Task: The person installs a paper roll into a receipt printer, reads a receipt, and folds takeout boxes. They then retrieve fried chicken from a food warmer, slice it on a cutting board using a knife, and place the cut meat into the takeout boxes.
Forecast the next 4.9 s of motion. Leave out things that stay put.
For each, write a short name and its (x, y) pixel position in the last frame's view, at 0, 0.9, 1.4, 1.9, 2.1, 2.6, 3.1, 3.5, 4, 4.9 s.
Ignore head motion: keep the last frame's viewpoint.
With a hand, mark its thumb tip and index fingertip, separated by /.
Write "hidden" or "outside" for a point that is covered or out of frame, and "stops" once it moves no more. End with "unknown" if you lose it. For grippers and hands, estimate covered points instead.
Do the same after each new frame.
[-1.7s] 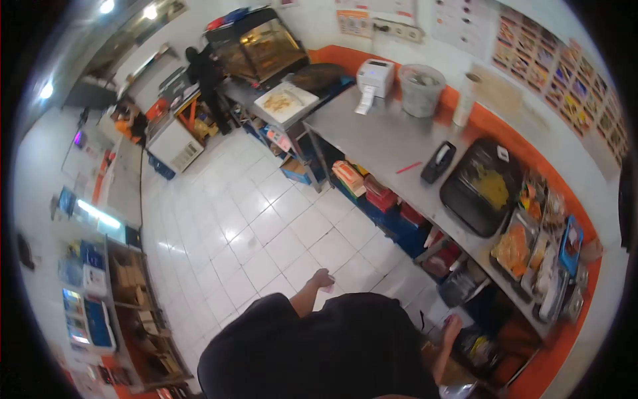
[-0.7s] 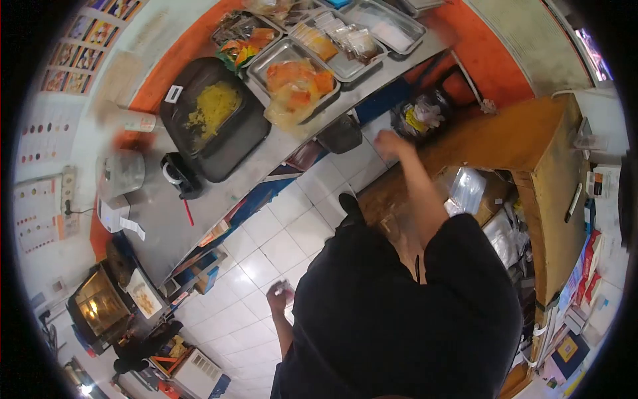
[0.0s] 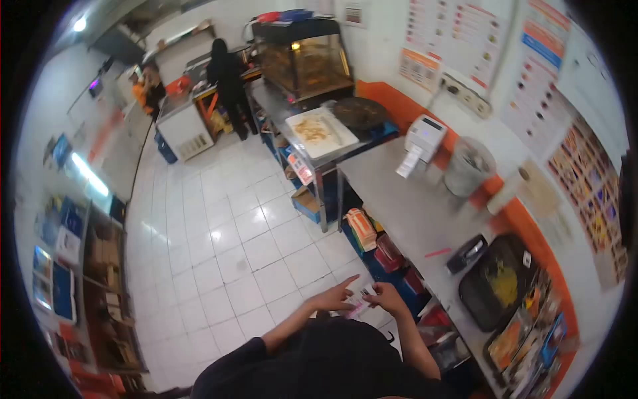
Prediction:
white receipt with pink stripes: (361, 301) (258, 99) (256, 67) (277, 36) (281, 38) (279, 31) stops
left hand: (353, 308)/(358, 274) (246, 111)/(245, 109) (248, 80)/(247, 76) (268, 45)/(271, 43) (272, 46)/(275, 45) (260, 51)/(265, 44) (255, 47)/(261, 39) (257, 34)/(261, 27) (279, 21)/(290, 16) (287, 12)/(292, 14)
right hand: (364, 297)/(366, 293) (265, 76)/(266, 75) (258, 49)/(259, 49) (276, 25)/(276, 23) (279, 27)/(279, 25) (275, 29)/(276, 26) (276, 29)/(278, 26) (277, 30)/(281, 27) (273, 28)/(277, 26) (281, 21)/(286, 13)

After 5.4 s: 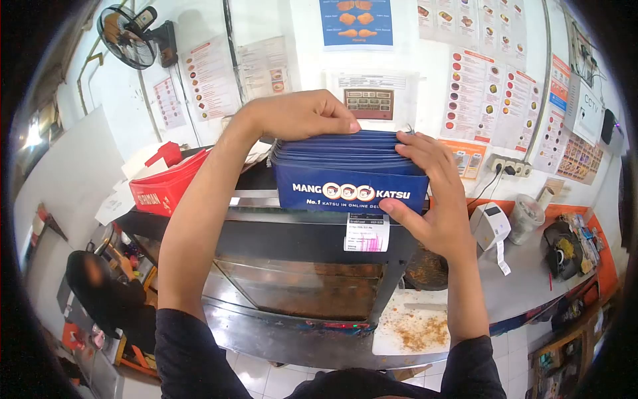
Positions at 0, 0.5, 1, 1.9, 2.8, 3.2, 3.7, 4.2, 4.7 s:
blue takeout box with white interior: hidden (340, 113) (337, 103) outside outside outside outside outside outside
blue takeout box with white interior: hidden hidden hidden hidden (345, 379) (334, 355) stops
left hand: (362, 130)/(357, 144) (352, 104)/(356, 92) (364, 108)/(358, 86) outside outside outside outside outside outside
right hand: (383, 205)/(403, 150) (386, 203)/(405, 153) (395, 203)/(407, 147) (402, 395)/(391, 372) (385, 388)/(377, 386) (357, 376)/(355, 370) outside/(364, 390) outside outside

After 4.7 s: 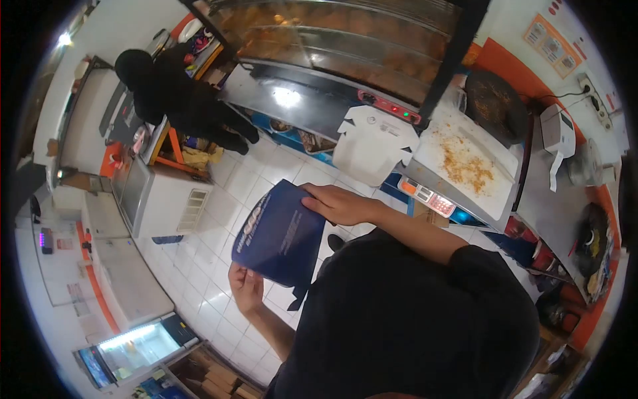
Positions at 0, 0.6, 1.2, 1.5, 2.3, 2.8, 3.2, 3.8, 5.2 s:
blue takeout box with white interior: (279, 237) (226, 236) (280, 149) (294, 101) (280, 84) stops
blue takeout box with white interior: hidden hidden hidden hidden hidden (326, 159) (318, 146) (273, 143) (333, 171)
blue takeout box with white interior: (374, 146) (374, 146) (374, 146) (374, 146) (345, 145) (341, 130) (320, 113) (459, 198) (452, 157)
left hand: (246, 270)/(247, 251) (210, 227)/(219, 223) (294, 170)/(291, 170) (272, 133)/(277, 131) (302, 165)/(318, 157) (305, 172)/(310, 167) (299, 153)/(304, 151) (247, 144)/(251, 134) (319, 157)/(322, 145)
right hand: (303, 200)/(300, 197) (236, 254)/(228, 236) (320, 177)/(326, 163) (383, 181)/(398, 179) (341, 168)/(352, 174) (307, 158)/(343, 159) (300, 160)/(333, 151) (454, 258)/(458, 247) (341, 178)/(339, 168)

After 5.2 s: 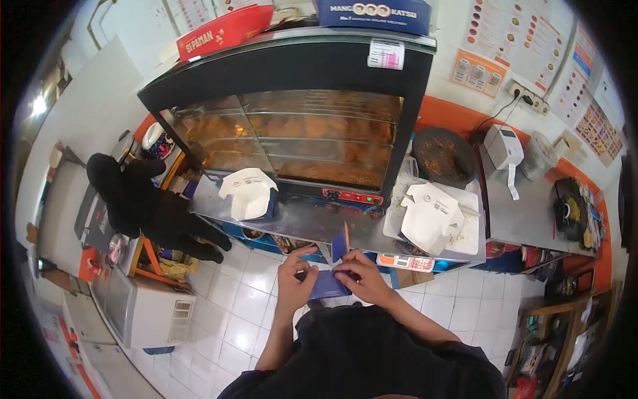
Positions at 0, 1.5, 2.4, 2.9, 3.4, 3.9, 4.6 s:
blue takeout box with white interior: (329, 276) (242, 232) (314, 217) (292, 197) (282, 197) stops
blue takeout box with white interior: (431, 216) (431, 216) (431, 216) (431, 216) (431, 216) (431, 216) (455, 239)
left hand: (314, 267)/(314, 257) (247, 217)/(254, 219) (264, 227)/(272, 213) (263, 212)/(263, 203) (259, 205)/(254, 194) (387, 241)/(391, 230) (462, 254)/(465, 241)
right hand: (337, 281)/(333, 272) (254, 259)/(249, 237) (326, 241)/(344, 241) (294, 221)/(315, 220) (338, 227)/(344, 225) (440, 250)/(438, 255) (479, 245)/(484, 237)

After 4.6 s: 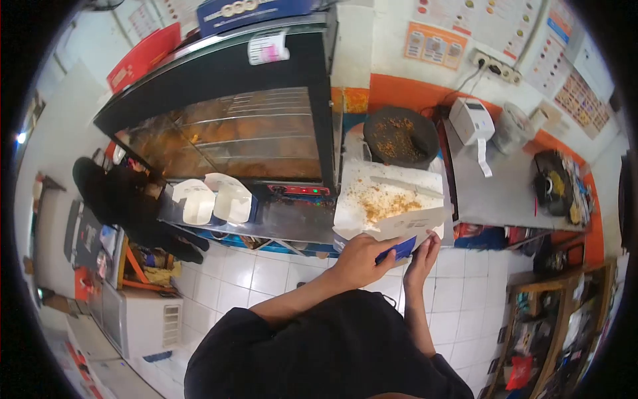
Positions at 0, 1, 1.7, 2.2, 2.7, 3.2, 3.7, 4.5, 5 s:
blue takeout box with white interior: (231, 198) (231, 198) (231, 198) (231, 198) (231, 198) (242, 201) (244, 211) (235, 206) (235, 206)
blue takeout box with white interior: (391, 235) (360, 262) (334, 243) (295, 213) (309, 217) (289, 205) (270, 205) (282, 209) (282, 209)
left hand: (393, 255)/(399, 240) (330, 265)/(342, 248) (334, 221)/(340, 228) (328, 228)/(329, 233) (273, 237)/(278, 232) (220, 203)/(215, 202) (224, 208)/(225, 199) (240, 229)/(237, 219) (378, 169)/(379, 153)
right hand: (425, 240)/(433, 229) (406, 239)/(394, 237) (353, 273)/(353, 253) (330, 237)/(338, 213) (336, 234)/(354, 228) (298, 226)/(319, 222) (283, 221)/(301, 214) (360, 150)/(366, 149) (381, 167)/(371, 155)

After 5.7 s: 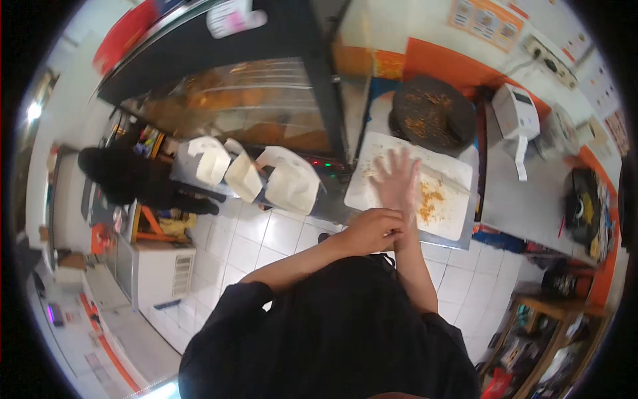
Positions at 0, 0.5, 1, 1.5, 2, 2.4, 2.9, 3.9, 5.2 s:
sliding glass door of the food warmer: (254, 105) (275, 99) (207, 119) (187, 119) stops
fried chicken cutlets: hidden hidden hidden hidden (283, 32) hidden hidden hidden (386, 190)
left hand: (398, 235)/(401, 231) (294, 106)/(282, 83) (210, 118)/(192, 103) (222, 213)/(222, 202) (220, 216)/(221, 208) (226, 216)/(228, 207) (227, 222)/(228, 213) (226, 227)/(227, 218) (225, 222)/(227, 210)
right hand: (426, 163)/(398, 148) (397, 165)/(377, 150) (232, 103)/(237, 91) (270, 36)/(274, 22) (270, 26)/(274, 12) (258, 27)/(261, 11) (253, 19)/(256, 2) (254, 34)/(258, 18) (396, 189)/(396, 185)

